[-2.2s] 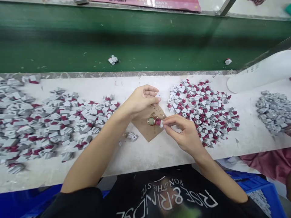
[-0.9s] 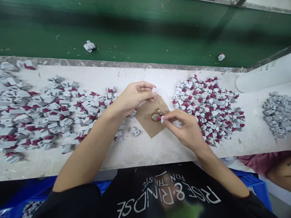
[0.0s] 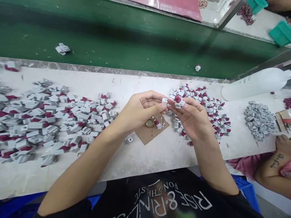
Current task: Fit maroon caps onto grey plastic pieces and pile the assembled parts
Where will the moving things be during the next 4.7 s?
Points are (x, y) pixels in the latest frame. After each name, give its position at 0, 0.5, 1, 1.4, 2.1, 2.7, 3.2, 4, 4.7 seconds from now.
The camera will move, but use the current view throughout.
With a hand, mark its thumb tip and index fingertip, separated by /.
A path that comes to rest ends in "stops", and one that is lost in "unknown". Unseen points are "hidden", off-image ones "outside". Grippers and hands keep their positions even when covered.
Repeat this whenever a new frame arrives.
grey piece with maroon cap: (179, 102) (176, 102) (173, 103) (158, 70) (13, 20) stops
grey piece with maroon cap: (198, 68) (198, 68) (198, 68) (179, 63) (189, 80) (173, 120) (154, 129) (161, 119) (180, 96)
small grey plastic block: hidden hidden hidden hidden hidden (168, 86) (158, 95) (159, 92) (170, 97)
left hand: (168, 106)/(168, 102) (169, 107)/(170, 104) (169, 109)/(168, 107) (157, 81)/(155, 78) (161, 80)/(162, 75) (167, 89)/(167, 85) (157, 99)/(158, 93) (159, 96)/(159, 92) (172, 101)/(173, 97)
right hand: (180, 103)/(178, 104) (176, 106)/(177, 104) (170, 108)/(170, 106) (177, 71)/(177, 69) (188, 84)/(189, 82) (171, 121)/(171, 117) (157, 129)/(158, 127) (167, 119)/(168, 116) (181, 100)/(180, 99)

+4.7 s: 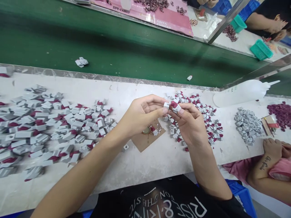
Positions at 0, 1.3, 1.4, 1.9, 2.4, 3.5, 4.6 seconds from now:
grey piece with maroon cap: (175, 107) (148, 70) (147, 69) outside stops
grey piece with maroon cap: (190, 78) (173, 75) (174, 79) (176, 100) (185, 116) (149, 136) (188, 111)
small grey plastic block: hidden hidden hidden hidden (164, 99) (155, 102) (169, 104)
left hand: (168, 110)/(169, 106) (145, 74)/(146, 72) (144, 75)/(144, 71) (166, 101)/(173, 98) (163, 101)/(165, 101) (156, 105)/(156, 102) (170, 109)/(168, 104)
right hand: (177, 108)/(176, 107) (170, 80)/(170, 75) (171, 84)/(169, 79) (175, 102)/(179, 100) (181, 117)/(183, 115) (154, 135)/(152, 135) (182, 112)/(180, 110)

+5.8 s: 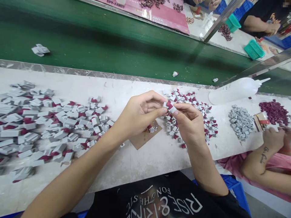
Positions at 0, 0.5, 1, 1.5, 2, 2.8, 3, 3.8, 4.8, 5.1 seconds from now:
grey piece with maroon cap: (171, 108) (152, 87) (147, 67) (130, 61) stops
grey piece with maroon cap: (175, 74) (175, 74) (161, 67) (166, 80) (157, 126) (151, 133) (147, 132) (143, 133) (169, 106) (166, 106)
small grey plastic block: hidden hidden hidden hidden (158, 101) (142, 92) (134, 92) (138, 95) (159, 103) (159, 103)
left hand: (170, 111)/(167, 106) (150, 91)/(150, 90) (146, 73)/(144, 70) (161, 85)/(166, 85) (153, 103)/(161, 101) (141, 97)/(146, 96) (131, 96)/(137, 94) (140, 100)/(139, 94) (164, 107)/(163, 103) (163, 107)/(162, 105)
right hand: (171, 111)/(173, 107) (164, 87)/(162, 85) (160, 74)/(160, 71) (165, 87)/(165, 84) (163, 125)/(163, 123) (156, 132)/(154, 132) (153, 133)/(150, 133) (151, 132)/(147, 133) (170, 107)/(171, 105) (167, 109)/(170, 106)

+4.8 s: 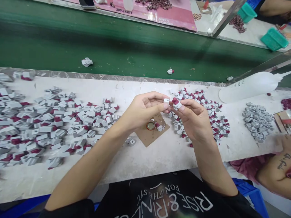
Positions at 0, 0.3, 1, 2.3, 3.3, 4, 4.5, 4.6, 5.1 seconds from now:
grey piece with maroon cap: (176, 104) (174, 103) (144, 76) (7, 46) stops
grey piece with maroon cap: (170, 71) (170, 71) (170, 71) (177, 104) (157, 127) (159, 125) (157, 126) (155, 127) (154, 129)
small grey plastic block: hidden hidden hidden hidden (158, 88) hidden hidden hidden (141, 100)
left hand: (171, 105)/(170, 102) (170, 106)/(170, 103) (146, 82)/(143, 80) (176, 103)/(175, 107) (157, 94)/(152, 89) (140, 101)/(135, 97) (140, 97)/(135, 97) (140, 98)/(139, 98) (139, 105)/(144, 101)
right hand: (178, 106)/(178, 104) (175, 107)/(177, 104) (157, 77)/(156, 72) (175, 107)/(177, 102) (158, 130)/(158, 132) (162, 127)/(164, 127) (160, 127)/(162, 126) (159, 128)/(160, 129) (160, 130)/(158, 133)

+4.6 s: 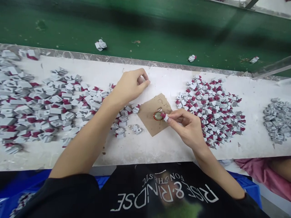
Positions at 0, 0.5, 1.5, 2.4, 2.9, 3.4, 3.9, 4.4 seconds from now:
grey piece with maroon cap: (165, 117) (163, 119) (185, 85) (164, 79) (134, 49) (92, 37) (15, 17) (15, 17)
grey piece with maroon cap: (192, 58) (192, 58) (192, 58) (192, 58) (150, 47) (182, 115) (178, 122) (165, 119)
small grey plastic block: hidden (149, 87) (171, 87) (159, 82) hidden hidden hidden hidden
small grey plastic block: hidden hidden hidden hidden hidden hidden (182, 94) (148, 82)
left hand: (148, 84)/(146, 84) (147, 92)/(151, 88) (178, 93)/(173, 90) (162, 84)/(160, 81) (136, 57)/(131, 52) (151, 67)/(152, 58) (176, 96)/(180, 95) (146, 88)/(149, 83)
right hand: (168, 119)/(168, 119) (168, 120)/(166, 124) (181, 92)/(184, 92) (165, 82)/(166, 81) (151, 54)/(146, 54) (180, 120)/(183, 116) (178, 124)/(178, 123) (168, 121)/(167, 123)

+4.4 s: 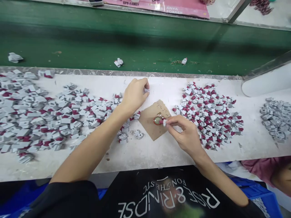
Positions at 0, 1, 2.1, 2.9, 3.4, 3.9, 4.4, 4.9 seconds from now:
grey piece with maroon cap: (163, 122) (161, 121) (173, 86) (121, 53) (139, 61) (107, 62) stops
grey piece with maroon cap: (184, 61) (184, 61) (184, 61) (137, 56) (187, 103) (184, 119) (166, 123) (163, 122)
small grey plastic block: (147, 90) (148, 93) (166, 98) hidden hidden hidden hidden hidden
small grey plastic block: hidden hidden hidden hidden hidden (178, 106) (150, 91) (147, 96)
left hand: (146, 95)/(148, 91) (150, 98)/(149, 93) (171, 102)/(169, 99) (129, 66)/(123, 62) (141, 70)/(140, 64) (175, 107)/(179, 108) (148, 94)/(152, 92) (148, 99)/(147, 95)
right hand: (167, 124)/(166, 126) (165, 124)/(164, 124) (172, 101)/(173, 96) (136, 59)/(133, 58) (183, 104)/(183, 100) (185, 121)/(184, 117) (169, 125)/(168, 122) (165, 124)/(163, 124)

